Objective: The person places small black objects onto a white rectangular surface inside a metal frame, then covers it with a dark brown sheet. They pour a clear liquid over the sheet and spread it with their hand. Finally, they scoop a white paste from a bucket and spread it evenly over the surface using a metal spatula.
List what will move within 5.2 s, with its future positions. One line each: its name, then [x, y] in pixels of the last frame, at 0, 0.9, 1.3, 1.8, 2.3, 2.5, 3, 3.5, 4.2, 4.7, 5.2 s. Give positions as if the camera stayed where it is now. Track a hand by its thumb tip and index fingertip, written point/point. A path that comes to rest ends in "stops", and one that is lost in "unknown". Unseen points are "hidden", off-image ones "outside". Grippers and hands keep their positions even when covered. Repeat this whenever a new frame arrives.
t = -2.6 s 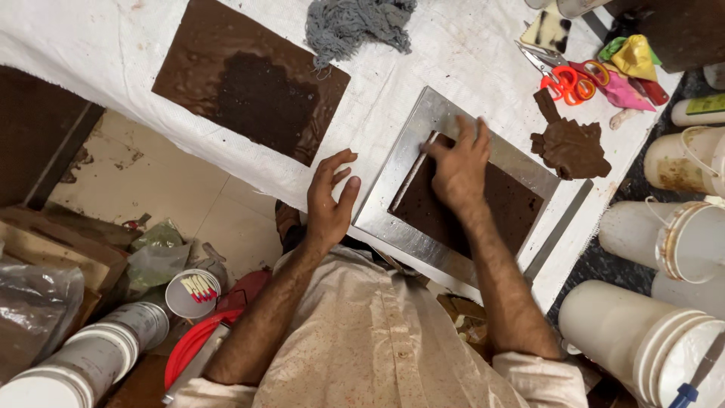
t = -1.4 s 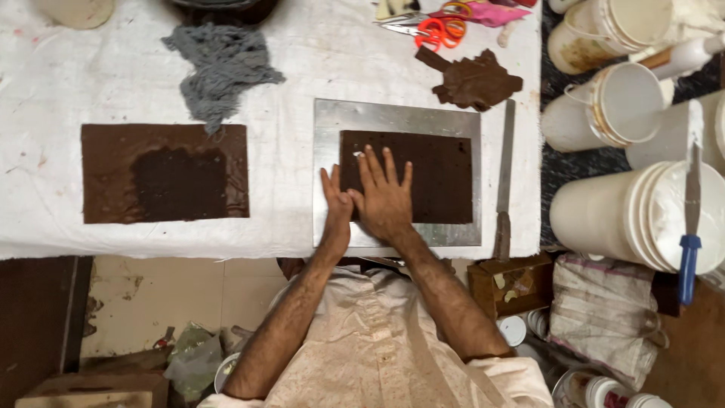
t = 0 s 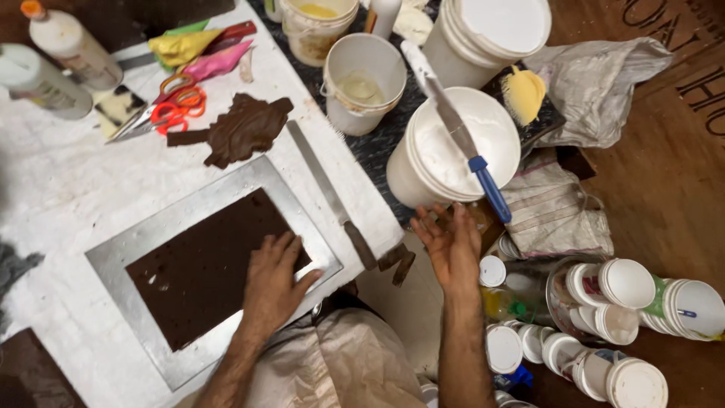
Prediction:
small white syrup bucket: [364, 84] [373, 107] [371, 146] [358, 143] stops
small clear plastic cup: [360, 88] [360, 88] [367, 148] [363, 142] [357, 150] [355, 154] [376, 141] [264, 215] [150, 307] [132, 295] [102, 253]
left hand: [321, 271]/[297, 235] [365, 137]/[340, 120] [360, 170]/[339, 154] [298, 233]/[264, 204] [292, 244]/[259, 216] [293, 246]/[258, 216] [289, 287]/[269, 244] [194, 309]/[146, 304] [223, 316]/[155, 300] [223, 311]/[156, 295] [208, 284]/[146, 270]
right hand: [459, 210]/[448, 201] [492, 152]/[475, 153] [382, 143]/[371, 137] [369, 128]/[363, 123] [364, 161]/[345, 152] [364, 150]/[354, 135] [401, 133]/[393, 115] [296, 190]/[283, 175] [187, 269]/[176, 255] [166, 261]/[155, 248] [127, 228]/[118, 215]

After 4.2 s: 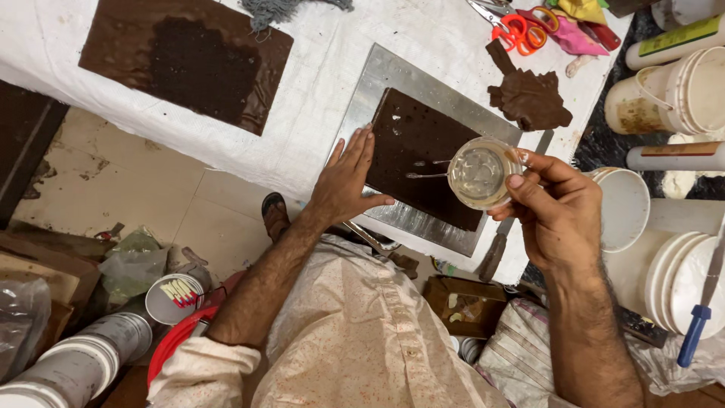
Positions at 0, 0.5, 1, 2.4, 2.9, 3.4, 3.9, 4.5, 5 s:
small clear plastic cup: [484, 173] [479, 148] [502, 100] [582, 155] [515, 95] [562, 139] [541, 149] [536, 148] [535, 171]
left hand: [392, 201]/[367, 133] [396, 199]/[370, 130] [408, 170]/[381, 106] [477, 244]/[482, 177] [421, 158]/[387, 91] [464, 207]/[456, 132] [442, 217]/[430, 142] [444, 198]/[428, 120] [438, 234]/[427, 158]
right hand: [514, 177]/[512, 157] [508, 153]/[506, 134] [530, 104]/[529, 87] [615, 165]/[620, 152] [550, 107]/[552, 91] [590, 149]/[599, 133] [566, 160]/[575, 146] [562, 160]/[572, 146] [562, 182]/[570, 168]

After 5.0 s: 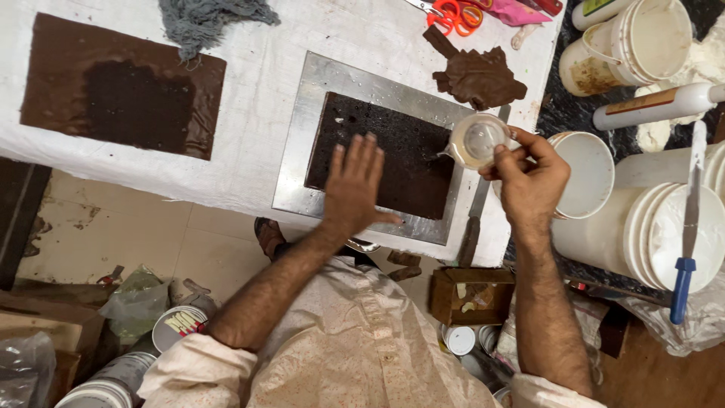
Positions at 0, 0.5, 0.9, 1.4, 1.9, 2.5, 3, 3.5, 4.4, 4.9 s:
small clear plastic cup: [479, 142] [458, 138] [486, 160] [418, 151] [489, 184] [505, 139] [490, 188] [411, 170] [561, 185] [570, 185]
left hand: [401, 222]/[377, 149] [380, 196]/[340, 124] [420, 251]/[418, 175] [373, 215]/[326, 147] [422, 252]/[419, 180] [384, 212]/[378, 149] [393, 239]/[387, 166] [385, 220]/[333, 162] [433, 255]/[415, 194] [554, 209]/[510, 173]
right hand: [500, 147]/[505, 131] [480, 143]/[485, 127] [506, 166]/[513, 153] [441, 158]/[446, 141] [506, 190]/[515, 178] [518, 146]/[531, 135] [506, 191]/[516, 185] [427, 185]/[435, 178] [580, 198]/[593, 197] [585, 190]/[594, 176]

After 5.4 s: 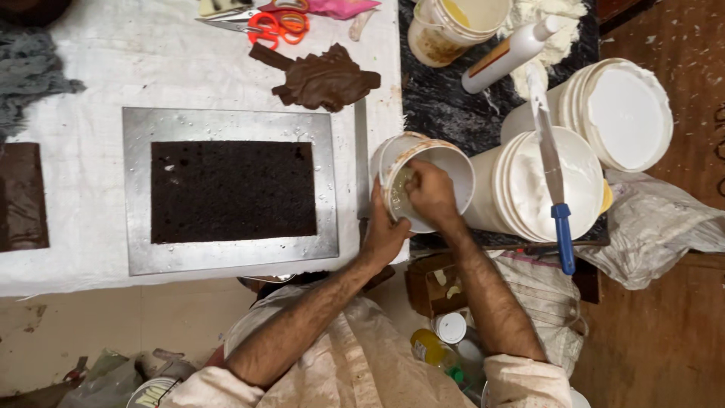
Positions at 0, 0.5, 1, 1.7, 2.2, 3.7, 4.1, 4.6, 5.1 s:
small white syrup bucket: [424, 182] [417, 158] [388, 155] stops
small clear plastic cup: [402, 190] [429, 162] [425, 175] [181, 216] [140, 202] [227, 190] [134, 194] [204, 173] [230, 170]
left hand: [404, 223]/[379, 175] [410, 191]/[378, 160] [253, 250]/[224, 226] [216, 241]/[120, 230] [206, 222]/[114, 244] [280, 212]/[197, 240] [217, 223]/[117, 245] [252, 226]/[177, 210] [255, 238]/[188, 215]
right hand: [410, 182]/[405, 166] [445, 170]/[447, 150] [446, 180]/[446, 154] [194, 211]/[187, 188] [150, 195]/[142, 176] [238, 187]/[231, 165] [144, 187]/[136, 165] [214, 169]/[209, 146] [243, 166]/[239, 145]

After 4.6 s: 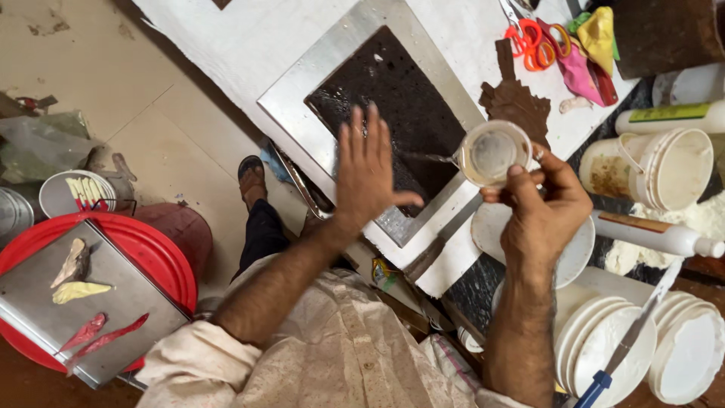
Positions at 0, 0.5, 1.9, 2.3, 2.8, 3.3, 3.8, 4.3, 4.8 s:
small clear plastic cup: [494, 154] [509, 173] [550, 133] [557, 177] [571, 213] [573, 214] [504, 240] [456, 144] [499, 39]
left hand: [422, 199]/[378, 121] [411, 208]/[380, 133] [424, 168]/[423, 74] [422, 216]/[434, 124] [418, 273]/[460, 200] [420, 274]/[467, 203] [382, 187]/[385, 95] [365, 174]/[372, 78] [390, 140]/[396, 54]
right hand: [514, 166]/[528, 147] [529, 186]/[542, 169] [564, 156]/[585, 143] [572, 198]/[592, 187] [582, 232]/[598, 225] [583, 236]/[603, 228] [515, 258]/[535, 253] [470, 166]/[490, 154] [507, 62]/[528, 54]

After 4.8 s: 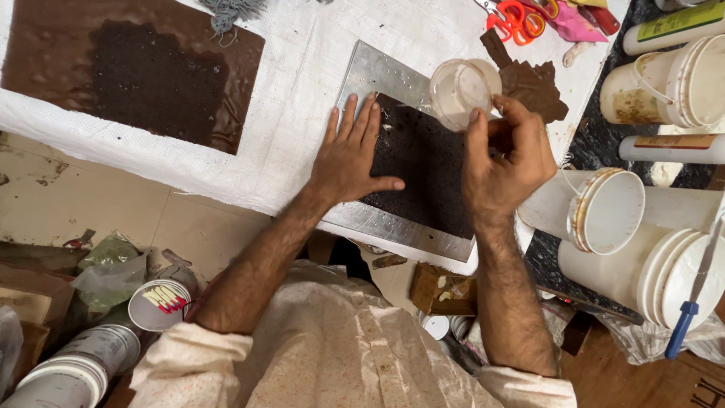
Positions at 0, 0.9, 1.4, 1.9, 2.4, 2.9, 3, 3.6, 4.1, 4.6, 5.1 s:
small clear plastic cup: [464, 94] [548, 214] [551, 182] [676, 223] [642, 225] [614, 227] [630, 230] [517, 146] [553, 200] [467, 137] [532, 121]
left hand: [401, 185]/[371, 105] [430, 267]/[433, 198] [413, 248]/[395, 176] [434, 251]/[445, 183] [486, 233]/[495, 176] [430, 146]/[402, 112] [421, 140]/[390, 97] [408, 196]/[369, 109] [433, 274]/[435, 186] [383, 200]/[353, 119] [423, 185]/[400, 100]
right hand: [481, 110]/[498, 100] [556, 227]/[571, 227] [551, 202]/[565, 211] [680, 243]/[696, 247] [576, 236]/[573, 218] [636, 236]/[651, 219] [647, 238]/[663, 220] [544, 162]/[561, 144] [575, 210]/[590, 192] [492, 149]/[508, 130] [551, 135]/[570, 121]

